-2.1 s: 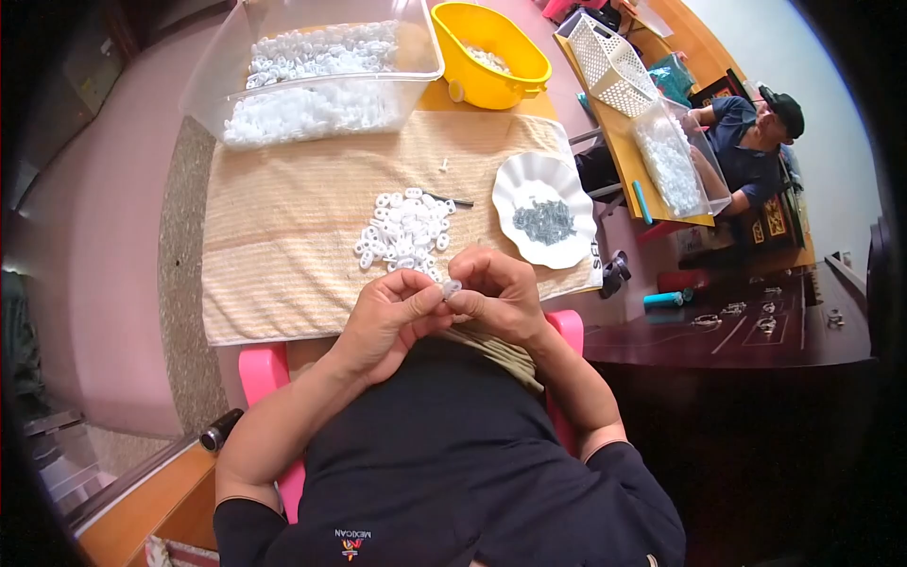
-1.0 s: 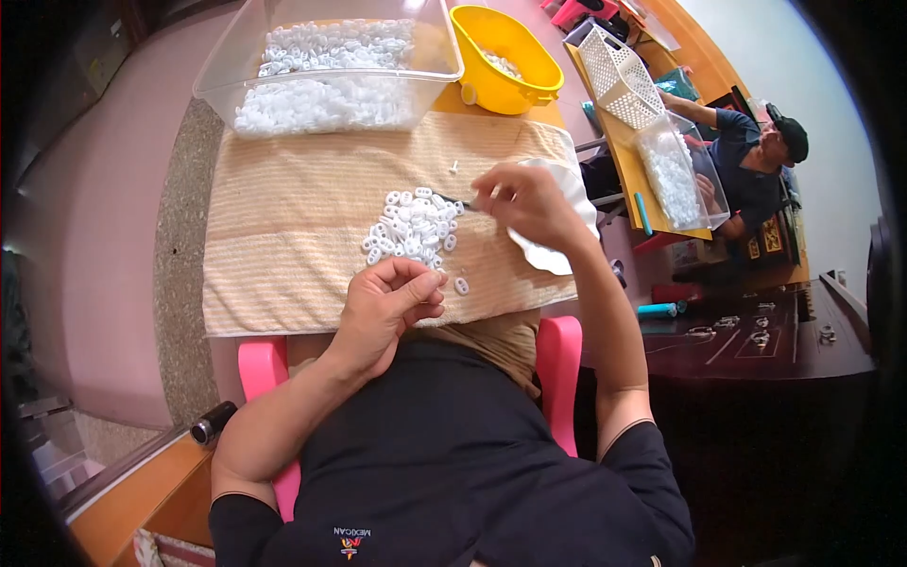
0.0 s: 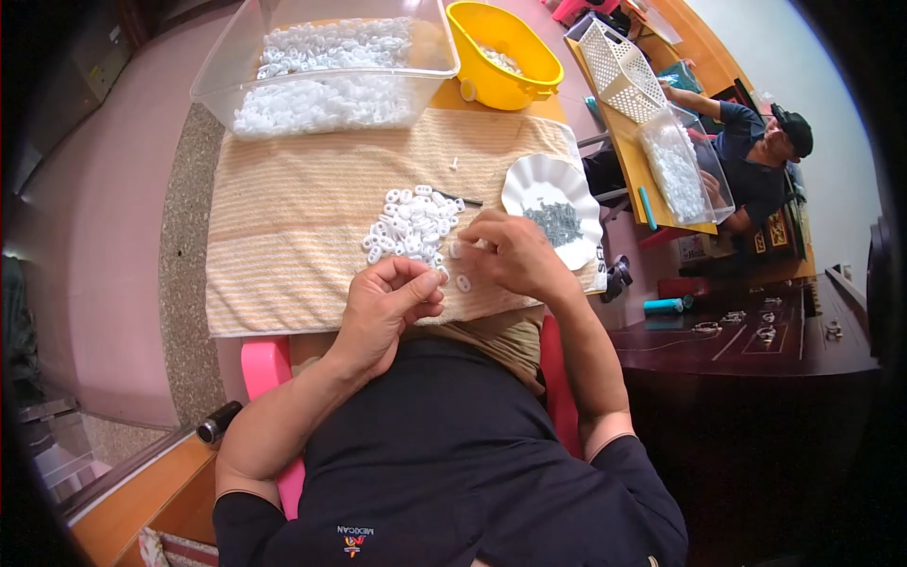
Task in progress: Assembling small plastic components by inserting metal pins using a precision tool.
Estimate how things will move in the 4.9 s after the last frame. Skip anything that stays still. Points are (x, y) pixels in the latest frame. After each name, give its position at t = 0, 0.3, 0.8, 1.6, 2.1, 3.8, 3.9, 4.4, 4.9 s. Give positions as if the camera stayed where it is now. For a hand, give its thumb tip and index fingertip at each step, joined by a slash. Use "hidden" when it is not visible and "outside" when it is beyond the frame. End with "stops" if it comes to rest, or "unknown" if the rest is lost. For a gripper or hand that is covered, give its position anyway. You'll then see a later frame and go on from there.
right hand: (473, 249)/(468, 237) (475, 215)/(468, 205) (479, 216)/(478, 213) (462, 244)/(466, 234) (456, 281)/(453, 267) (536, 213)/(534, 206) (534, 216)/(532, 209) (465, 272)/(459, 268) (459, 278)/(452, 278)

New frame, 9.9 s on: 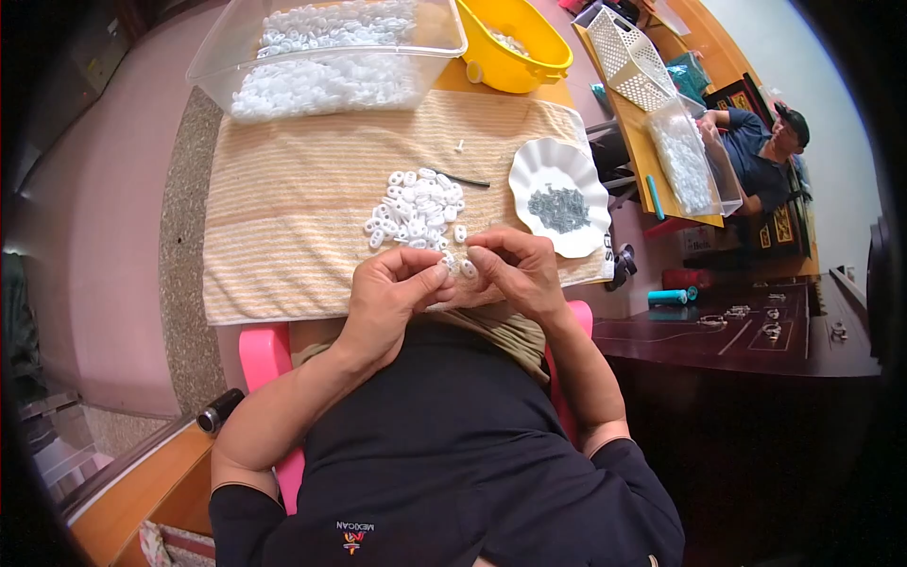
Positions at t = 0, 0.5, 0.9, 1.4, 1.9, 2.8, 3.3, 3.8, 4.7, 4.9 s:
right hand: (473, 254)/(467, 251) (466, 242)/(470, 235) (462, 241)/(470, 232) (471, 243)/(477, 236) (476, 241)/(471, 231) (472, 246)/(469, 224) (476, 242)/(475, 228) (479, 244)/(475, 232) (469, 252)/(464, 227) (468, 258)/(459, 235)

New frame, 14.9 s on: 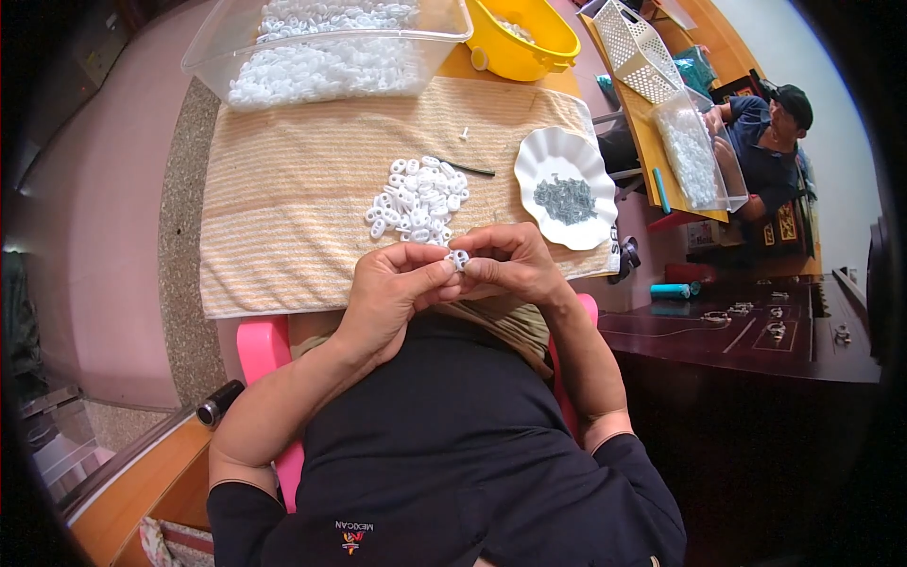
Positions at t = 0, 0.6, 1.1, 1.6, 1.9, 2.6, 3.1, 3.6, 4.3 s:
right hand: (469, 265)/(451, 247) (474, 262)/(454, 243) (475, 266)/(458, 242) (471, 266)/(456, 244) (470, 270)/(455, 248) (465, 270)/(450, 251) (459, 283)/(451, 251) (455, 285)/(450, 252) (451, 283)/(455, 248)

